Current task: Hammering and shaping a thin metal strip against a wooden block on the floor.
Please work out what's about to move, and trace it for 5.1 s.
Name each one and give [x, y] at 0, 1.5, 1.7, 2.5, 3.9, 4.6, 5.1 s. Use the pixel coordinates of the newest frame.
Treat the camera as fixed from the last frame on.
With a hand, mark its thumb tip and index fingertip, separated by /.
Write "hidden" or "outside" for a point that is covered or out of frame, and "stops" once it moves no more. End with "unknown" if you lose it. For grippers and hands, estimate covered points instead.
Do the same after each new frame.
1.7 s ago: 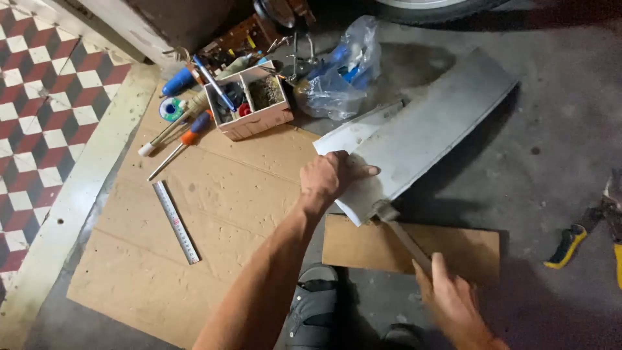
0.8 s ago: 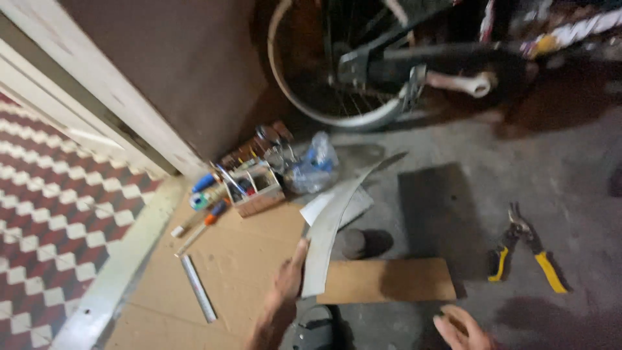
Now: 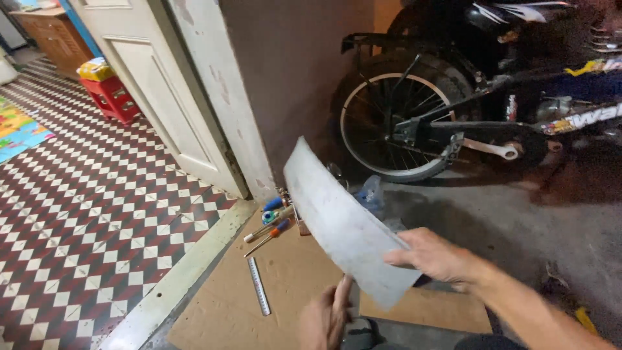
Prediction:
long thin metal strip: [345, 226] [357, 286] [355, 288] [341, 283] [348, 282] [306, 259] [295, 246]
wooden-handled hammer: hidden hidden outside [428, 294] [411, 284] [463, 349] hidden
left hand: [347, 279]/[350, 306] [343, 277]/[327, 294] [347, 277]/[329, 292] [375, 282]/[356, 257] [338, 281]/[319, 288] [291, 269]/[297, 287] [282, 255]/[291, 274]

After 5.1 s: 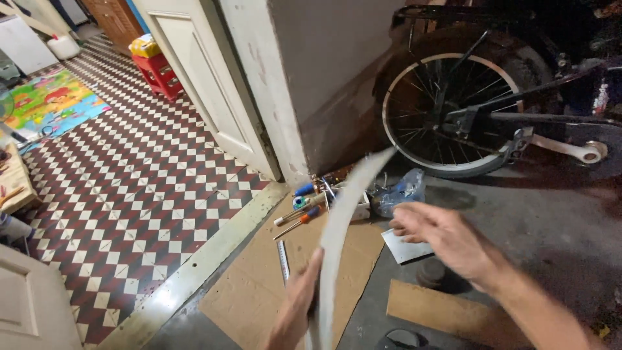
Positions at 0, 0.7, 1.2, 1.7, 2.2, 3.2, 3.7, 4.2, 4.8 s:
long thin metal strip: [332, 243] [337, 209] [435, 270] [449, 262] [465, 253] [452, 309] [431, 308] [437, 305] [405, 293]
left hand: [318, 251]/[326, 271] [329, 247]/[325, 241] [307, 263]/[299, 254] [337, 269]/[313, 264] [342, 266]/[322, 266] [368, 286]/[341, 283] [371, 293]/[350, 283] [359, 273]/[356, 277] [348, 260]/[337, 267]
right hand: [401, 217]/[388, 211] [395, 236]/[401, 235] [469, 273]/[474, 276] [482, 263]/[498, 276] [489, 262]/[500, 262] [476, 293]/[492, 289] [453, 296]/[467, 298] [457, 297]/[470, 298] [423, 288]/[437, 292]

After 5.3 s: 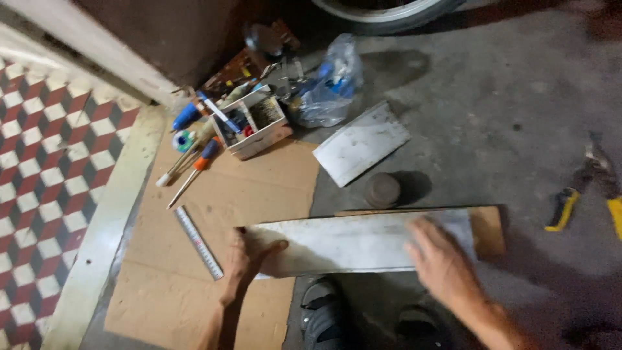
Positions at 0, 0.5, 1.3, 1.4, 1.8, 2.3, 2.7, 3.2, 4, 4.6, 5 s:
long thin metal strip: [358, 244] [356, 245] [364, 248] [364, 249] [365, 249] [365, 249] [371, 245] [370, 245] [445, 340] hidden hidden
left hand: [280, 247]/[244, 233] [282, 248]/[243, 243] [269, 263]/[250, 262] [270, 262]/[250, 264] [268, 263]/[247, 264] [268, 261]/[245, 265] [272, 260]/[250, 260] [273, 260]/[265, 258] outside outside unknown
right hand: [407, 247]/[407, 221] [403, 275]/[389, 246] [402, 276]/[391, 247] [401, 277]/[390, 247] [400, 281]/[388, 249] [397, 282]/[386, 251] [403, 275]/[395, 242] [411, 285]/[403, 244] [604, 293]/[526, 272] unknown

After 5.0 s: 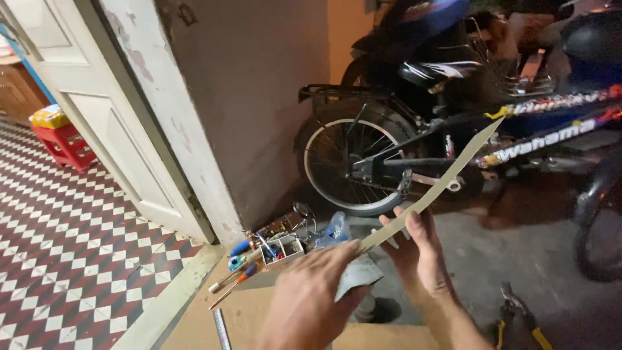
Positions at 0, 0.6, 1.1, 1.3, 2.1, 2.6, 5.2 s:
long thin metal strip: [418, 206] [361, 215] [329, 219] [327, 220] [328, 229] [335, 234] hidden
left hand: [360, 292]/[354, 242] [326, 222]/[329, 239] [317, 226]/[325, 246] [319, 231]/[334, 250] [317, 232]/[331, 252] [312, 231]/[317, 237] unknown
right hand: [415, 222]/[409, 206] [383, 207]/[369, 211] [353, 212]/[340, 206] [346, 212]/[333, 206] [347, 213]/[335, 207] [359, 214]/[348, 206] [403, 337]/[406, 324]

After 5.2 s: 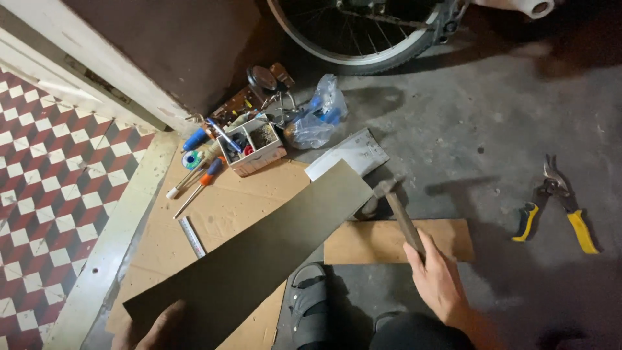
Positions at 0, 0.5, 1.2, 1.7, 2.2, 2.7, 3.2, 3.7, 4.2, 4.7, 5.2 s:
long thin metal strip: hidden [256, 260] [264, 252] [278, 233] [289, 228] [297, 223] [304, 215] [313, 216] [323, 206] [331, 195] [335, 188]
wooden-handled hammer: [403, 220] [391, 219] [392, 219] [391, 212] [393, 216] [397, 216] [390, 213] [390, 219] stops
right hand: [409, 252]/[414, 233] [397, 246]/[401, 216] [402, 247]/[406, 220] [400, 243]/[406, 217] [399, 246]/[404, 220] [401, 247]/[408, 223] [400, 248]/[407, 223] [398, 247]/[403, 223] stops

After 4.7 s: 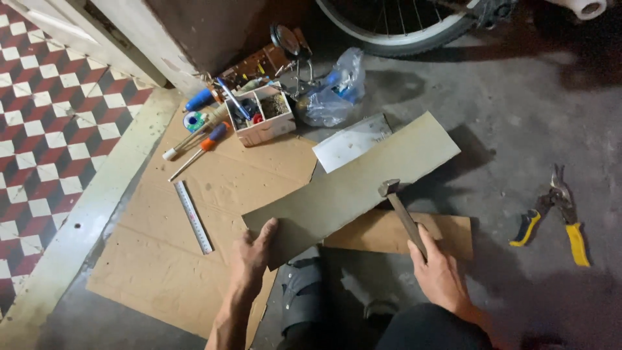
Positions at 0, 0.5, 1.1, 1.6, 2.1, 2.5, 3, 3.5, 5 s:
long thin metal strip: [354, 189] [359, 182] [358, 185] [361, 182] [369, 173] [373, 164] [386, 167] [397, 166] [421, 154]
left hand: [273, 225]/[271, 249] [276, 219]/[275, 237] [274, 217]/[281, 228] [276, 213]/[280, 224] [284, 207]/[287, 220] [288, 203]/[292, 218] [298, 201]/[299, 221] [304, 198]/[306, 213] [320, 206]/[325, 203]
right hand: [414, 252]/[422, 230] [411, 253]/[419, 231] [406, 239]/[413, 221] [404, 228]/[418, 214] [405, 235]/[411, 218] [403, 231]/[412, 222] [400, 237]/[410, 232] [397, 243]/[408, 239] [399, 245]/[409, 244]

